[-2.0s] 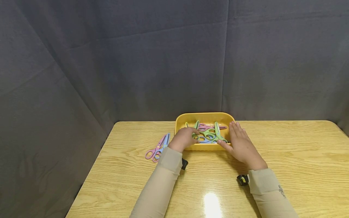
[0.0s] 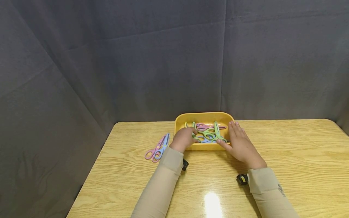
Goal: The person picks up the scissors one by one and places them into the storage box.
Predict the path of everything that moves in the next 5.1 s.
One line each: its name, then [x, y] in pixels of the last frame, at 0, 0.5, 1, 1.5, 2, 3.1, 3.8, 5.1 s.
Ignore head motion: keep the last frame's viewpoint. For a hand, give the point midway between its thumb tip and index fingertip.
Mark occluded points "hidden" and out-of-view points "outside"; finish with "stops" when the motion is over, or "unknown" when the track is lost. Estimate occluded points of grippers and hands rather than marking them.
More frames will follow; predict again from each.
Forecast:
left hand: [198, 136] [196, 134] [196, 134] [196, 134] [195, 132] [172, 136] [170, 147] [169, 154]

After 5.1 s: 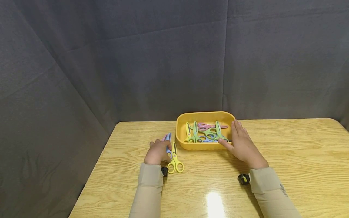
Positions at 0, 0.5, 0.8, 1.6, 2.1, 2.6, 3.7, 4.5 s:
blue craft scissors: [167, 147] [167, 147] [167, 146] [166, 144] [166, 141] [166, 136] [170, 128] [178, 128]
left hand: [171, 153] [171, 153] [171, 152] [174, 148] [171, 146] [172, 140] [177, 133] [184, 133]

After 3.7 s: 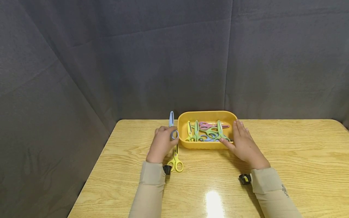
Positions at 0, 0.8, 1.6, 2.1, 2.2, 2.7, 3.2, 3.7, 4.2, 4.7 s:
blue craft scissors: [171, 127] [179, 127] [183, 132] [185, 132] [185, 132] stops
left hand: [178, 132] [186, 132] [189, 135] [190, 134] [191, 135] [189, 137] [188, 136] [188, 136] [185, 135] [178, 133]

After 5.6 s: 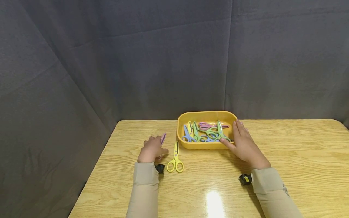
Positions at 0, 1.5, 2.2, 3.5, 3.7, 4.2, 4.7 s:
pink and purple craft scissors: [160, 145] [160, 146] [160, 146] [163, 143] [163, 142] [164, 138] [166, 133]
left hand: [166, 142] [160, 152] [162, 152] [164, 148] [165, 146] [167, 142] [168, 138]

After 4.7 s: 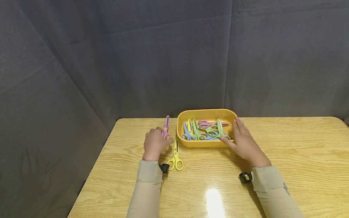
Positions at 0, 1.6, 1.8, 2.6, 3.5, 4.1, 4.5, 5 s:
pink and purple craft scissors: [165, 131] [178, 127] [179, 127] [184, 131] [189, 131] stops
left hand: [168, 137] [180, 134] [182, 134] [186, 135] [186, 138] [192, 139] [189, 138] [182, 135]

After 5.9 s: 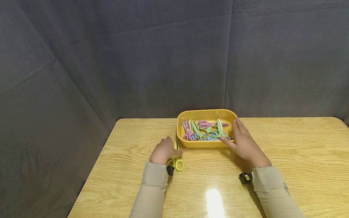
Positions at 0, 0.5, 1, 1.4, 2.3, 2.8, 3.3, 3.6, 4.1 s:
yellow craft scissors: [176, 157] [177, 156] [177, 154] [176, 153] [174, 152] [171, 148] [169, 140] [168, 130] [171, 121]
left hand: [177, 145] [180, 155] [179, 157] [178, 158] [175, 156] [173, 152] [172, 143] [171, 136] [175, 126]

